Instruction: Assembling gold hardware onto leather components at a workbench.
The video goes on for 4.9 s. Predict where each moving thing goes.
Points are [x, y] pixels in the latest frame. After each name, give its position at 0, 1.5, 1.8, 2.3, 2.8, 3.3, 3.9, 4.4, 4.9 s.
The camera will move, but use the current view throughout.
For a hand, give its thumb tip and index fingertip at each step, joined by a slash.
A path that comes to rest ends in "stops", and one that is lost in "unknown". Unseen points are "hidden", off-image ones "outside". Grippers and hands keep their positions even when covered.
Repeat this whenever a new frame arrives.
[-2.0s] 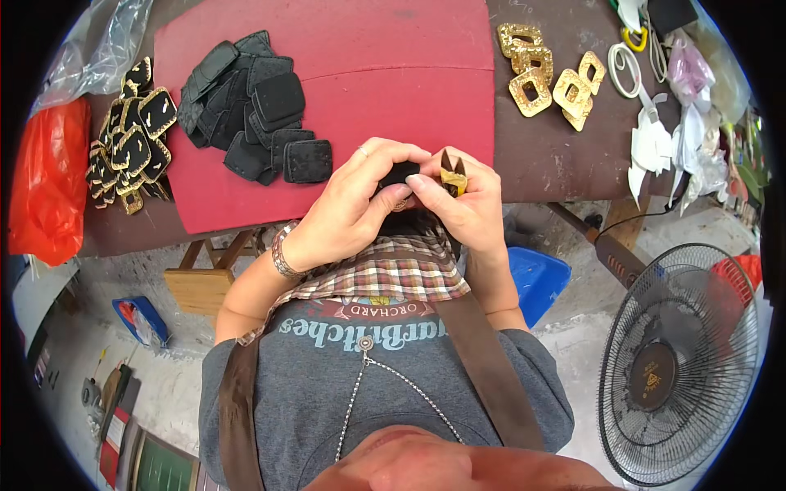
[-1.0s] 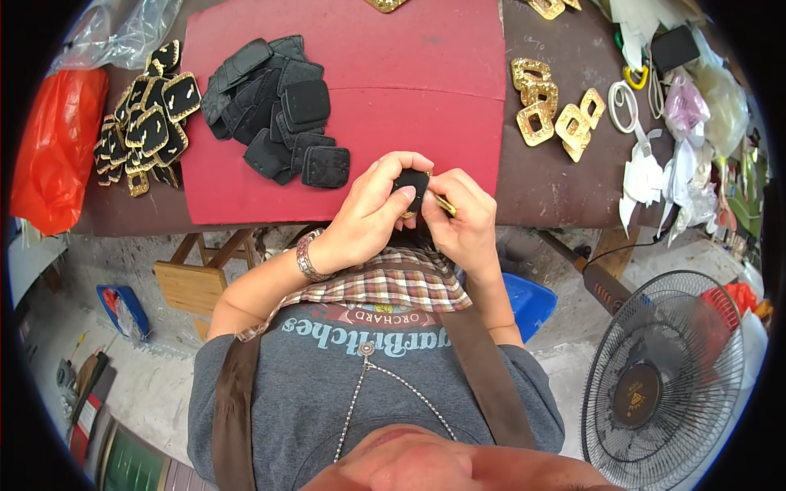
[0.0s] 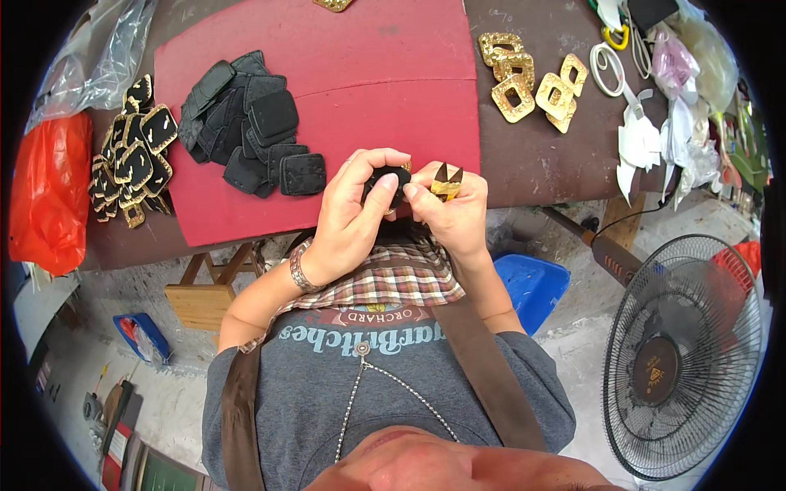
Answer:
yellow-handled snips: [446, 184] [426, 183] [456, 175] [408, 183] [347, 220] hidden hidden hidden hidden
gold buckle with black leather backing: [389, 185] [389, 173] [411, 169] [338, 170] [296, 217] [316, 229] [347, 230] [359, 212] [311, 168]
left hand: [392, 188]/[402, 162] [396, 198]/[387, 134] [411, 189]/[403, 136] [346, 183]/[333, 152] [314, 232]/[305, 194] [324, 237]/[315, 208] [354, 248]/[345, 198] [365, 233]/[361, 180] [316, 181]/[310, 146]
right hand: [406, 187]/[407, 190] [385, 191]/[402, 173] [425, 161]/[416, 163] [370, 173]/[378, 161] [319, 210]/[325, 210] [330, 222]/[355, 224] [366, 225]/[366, 252] [364, 211]/[378, 204] [372, 191]/[367, 188]

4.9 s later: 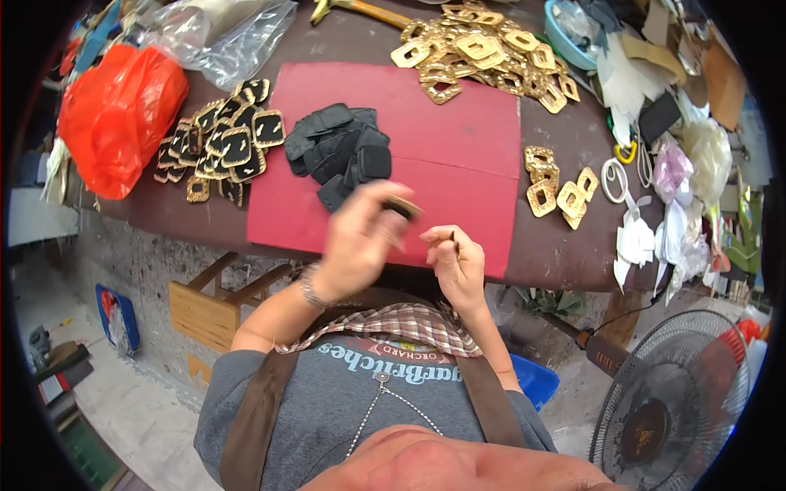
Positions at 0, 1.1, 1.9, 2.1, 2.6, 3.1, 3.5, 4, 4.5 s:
yellow-handled snips: hidden [545, 222] [509, 255] [493, 271] [482, 261] [486, 265] [482, 266] [486, 273] [484, 288]
gold square buckle frame: [542, 198] [542, 198] [477, 237] [457, 263] [446, 256] [446, 264] [444, 265] [444, 271] [445, 285]
black leather square: hidden hidden [398, 122] [447, 203] [443, 246] [444, 253] [443, 257] [441, 267] [441, 279]
left hand: [400, 218]/[404, 191] [409, 153]/[407, 124] [392, 119]/[397, 112] [435, 192]/[445, 187] [433, 226]/[450, 235] [436, 237]/[454, 248] [436, 245]/[449, 249] [433, 280]/[444, 258] [428, 296]/[435, 282]
right hand: [438, 238]/[427, 239] [532, 208]/[543, 203] [474, 251]/[486, 241] [453, 279]/[465, 264] [446, 264]/[455, 255] [447, 271]/[455, 263] [446, 273]/[456, 263] [442, 282]/[454, 263] [440, 300]/[453, 284]

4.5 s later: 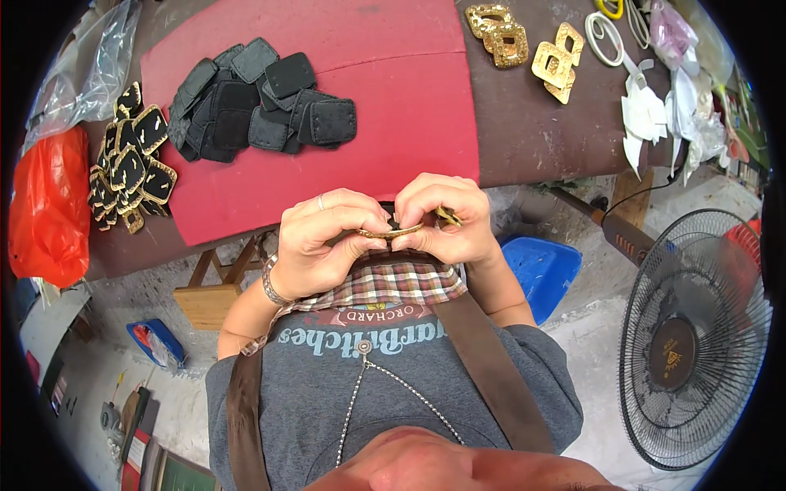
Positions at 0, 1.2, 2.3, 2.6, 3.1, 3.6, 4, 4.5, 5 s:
yellow-handled snips: [448, 216] [417, 218] [436, 206] [429, 200] [428, 197] [434, 188] [433, 189] [441, 192] [432, 188]
gold square buckle frame: [391, 232] [375, 211] [383, 213] [382, 211] [381, 208] [380, 208] [380, 201] hidden hidden
black leather square: [388, 218] [373, 186] [377, 189] [380, 176] [374, 184] [378, 184] [373, 179] [390, 183] [382, 190]
left hand: [379, 244]/[381, 225] [375, 187]/[385, 151] [382, 200]/[399, 163] [388, 189]/[389, 145] [382, 193]/[387, 150] [380, 193]/[388, 153] [378, 190]/[385, 149] [389, 189]/[401, 151] [380, 184]/[394, 156]
right hand: [394, 247]/[403, 223] [391, 198]/[389, 185] [402, 201]/[400, 194] [395, 195]/[393, 186] [393, 185]/[395, 175] [398, 191]/[398, 186] [396, 184]/[394, 177] [399, 194]/[402, 188] [397, 190]/[396, 188]

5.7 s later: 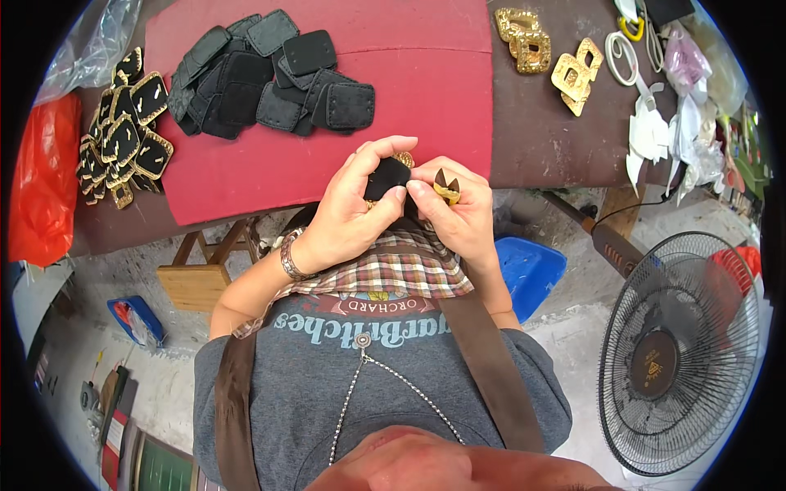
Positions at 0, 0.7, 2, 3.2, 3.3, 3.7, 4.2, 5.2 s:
yellow-handled snips: [446, 189] [449, 189] [445, 173] [438, 174] [450, 163] [432, 173] [436, 210] hidden
gold square buckle frame: [391, 177] [398, 181] [381, 195] [373, 191] [378, 190] [365, 188] [363, 176] [359, 177]
black leather square: [387, 179] [392, 181] [384, 178] [374, 175] [378, 178] [363, 188] [374, 166] [383, 164]
left hand: [398, 191]/[407, 148] [396, 179]/[413, 148] [402, 191]/[406, 150] [386, 194]/[395, 145] [390, 192]/[399, 150] [357, 171]/[350, 137] [371, 176]/[367, 145] [363, 172]/[350, 151]
right hand: [416, 184]/[411, 185] [411, 187]/[412, 189] [411, 174]/[408, 173] [404, 173]/[403, 155] [404, 170]/[406, 151] [385, 180]/[387, 156] [381, 199]/[388, 176] [405, 174]/[409, 175]

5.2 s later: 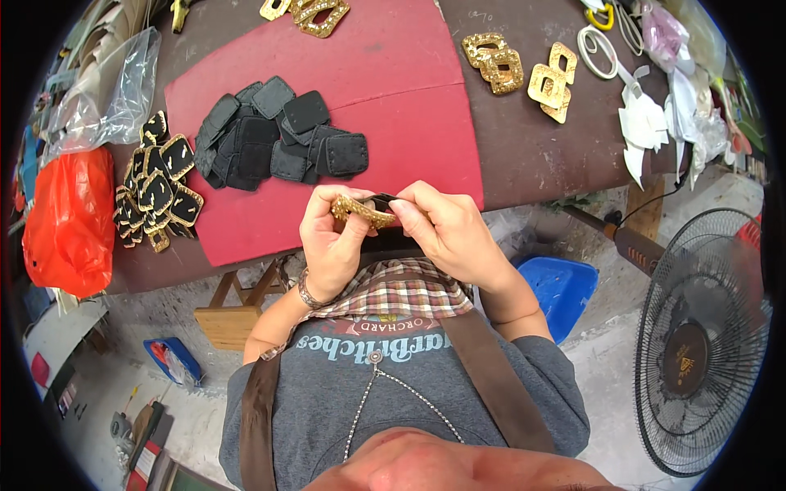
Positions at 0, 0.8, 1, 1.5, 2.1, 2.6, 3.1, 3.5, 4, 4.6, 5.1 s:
yellow-handled snips: hidden [413, 215] [423, 237] [425, 237] [445, 242] [435, 182] [420, 205] [428, 202] [428, 204] [423, 198] [435, 204]
gold square buckle frame: [362, 215] [397, 236] [401, 237] [407, 241] [391, 219] [389, 202] [376, 194] [382, 199] [378, 199] [379, 198] [389, 198]
black leather square: [382, 201] [397, 224] [401, 223] [408, 227] [389, 207] [389, 202] [376, 195] [381, 200] [377, 200] [377, 199] [387, 198]
left hand: [365, 211]/[352, 194] [382, 228]/[391, 220] [385, 228]/[395, 220] [390, 235]/[401, 226] [376, 216]/[372, 205] [385, 210]/[375, 170] [377, 187]/[375, 157] [388, 203]/[380, 165] [383, 201]/[374, 161] [385, 201]/[382, 169] [394, 204]/[387, 169]
right hand: [398, 208]/[405, 208] [417, 214]/[417, 217] [418, 222]/[417, 232] [421, 217]/[422, 235] [432, 220]/[429, 228] [414, 187]/[410, 171] [399, 206]/[399, 192] [405, 210]/[403, 205] [401, 207]/[406, 207] [400, 205]/[402, 204] [408, 202]/[412, 204]

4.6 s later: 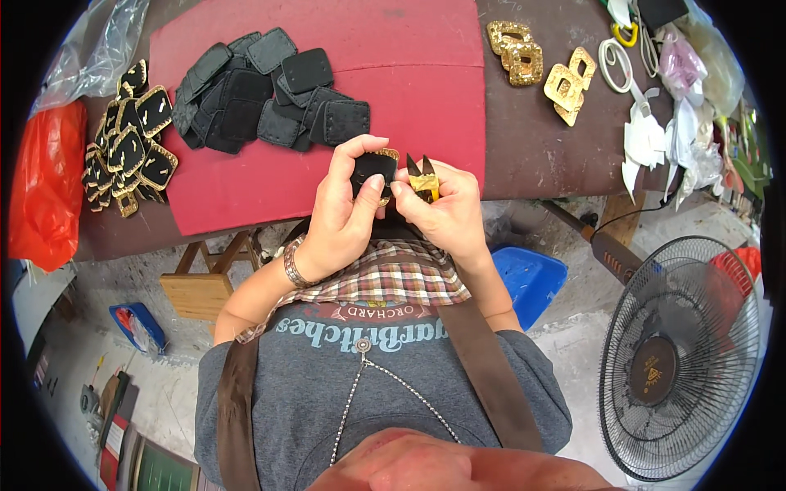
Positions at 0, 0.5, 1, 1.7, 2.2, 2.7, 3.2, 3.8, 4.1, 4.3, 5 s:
yellow-handled snips: [422, 180] [436, 189] [439, 183] [419, 193] [444, 177] [461, 169] [406, 196] hidden hidden hidden [399, 183]
gold square buckle frame: [376, 176] [388, 177] [373, 169] [393, 178] [394, 164] [416, 174] [345, 162] [365, 164] [373, 172] [379, 172] [239, 127]
black leather square: [373, 176] [385, 177] [369, 169] [392, 179] [394, 164] [413, 178] [345, 162] [365, 168] [372, 178] [378, 176] [239, 132]
left hand: [382, 179]/[383, 144] [392, 184]/[390, 145] [381, 171]/[375, 138] [399, 205]/[407, 151] [401, 200]/[403, 134] [409, 199]/[423, 154] [358, 161]/[350, 126] [384, 185]/[374, 140] [391, 193]/[386, 141] [385, 178]/[387, 135] [248, 147]/[223, 108]
right hand: [397, 185]/[399, 185] [408, 183]/[411, 186] [416, 170]/[411, 179] [412, 180]/[402, 201] [409, 172]/[418, 158] [429, 166]/[426, 170] [405, 184]/[395, 187] [395, 146]/[408, 166] [392, 168]/[406, 194] [390, 177]/[424, 181] [368, 163]/[363, 170]

